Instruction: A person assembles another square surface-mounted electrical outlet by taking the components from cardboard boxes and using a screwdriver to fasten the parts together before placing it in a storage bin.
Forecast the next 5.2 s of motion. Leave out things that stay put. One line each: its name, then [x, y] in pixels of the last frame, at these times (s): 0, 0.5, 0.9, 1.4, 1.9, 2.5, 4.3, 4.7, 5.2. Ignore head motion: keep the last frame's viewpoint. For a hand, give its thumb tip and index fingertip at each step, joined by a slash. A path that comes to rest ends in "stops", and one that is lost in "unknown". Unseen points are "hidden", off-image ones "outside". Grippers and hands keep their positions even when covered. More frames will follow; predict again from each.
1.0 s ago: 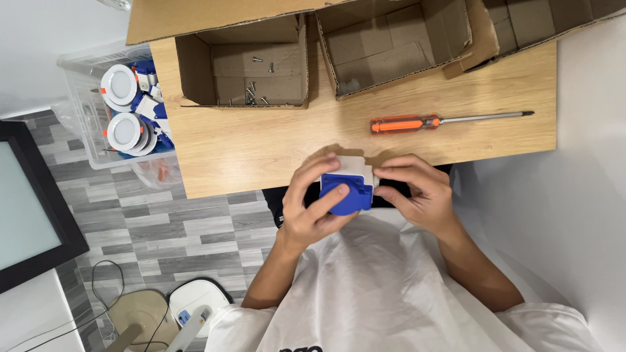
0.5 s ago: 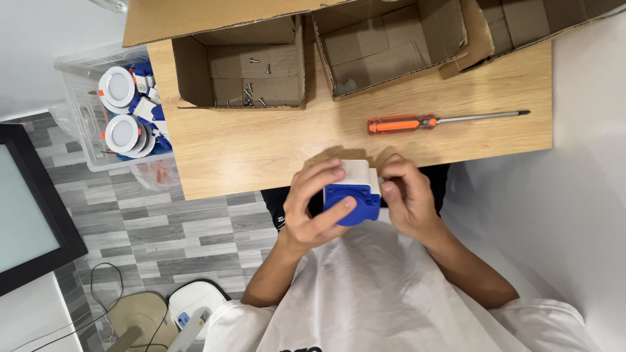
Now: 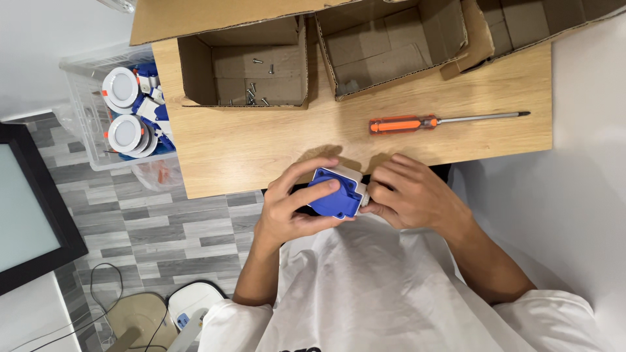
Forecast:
blue and white electrical outlet: [336, 194] [336, 192] [327, 191] [332, 191] [337, 194] [341, 189] [335, 160] stops
orange-handled screwdriver: [434, 121] [434, 121] [434, 121] [434, 121] [434, 121] [434, 121] [431, 100] [281, 72] [297, 70]
left hand: [353, 218]/[340, 190] [343, 203]/[345, 203] [347, 217]/[331, 181] [342, 203]/[341, 198] [352, 213]/[339, 189] [351, 204]/[345, 191] [358, 179]/[348, 152] [364, 178]/[349, 152] [369, 183]/[351, 150]
right hand: [362, 213]/[375, 202] [369, 184]/[384, 209] [357, 214]/[364, 190] [364, 190]/[371, 211] [362, 206]/[367, 190] [373, 204]/[374, 173] [502, 111]/[505, 79] [313, 84]/[325, 66] [341, 74]/[366, 43]

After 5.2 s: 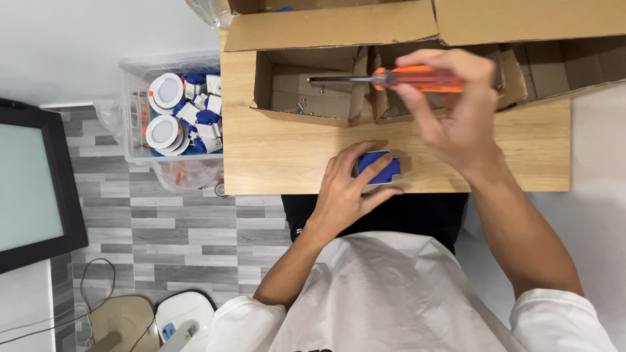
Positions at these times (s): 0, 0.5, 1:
orange-handled screwdriver: [378, 79] [515, 121] [522, 150]
small metal screw: [310, 81] [334, 116] [350, 145]
left hand: [402, 195]/[391, 162] [344, 143]/[329, 125] [360, 156]/[356, 151]
right hand: [404, 91]/[434, 67] [604, 129]/[592, 102] [613, 161]/[581, 135]

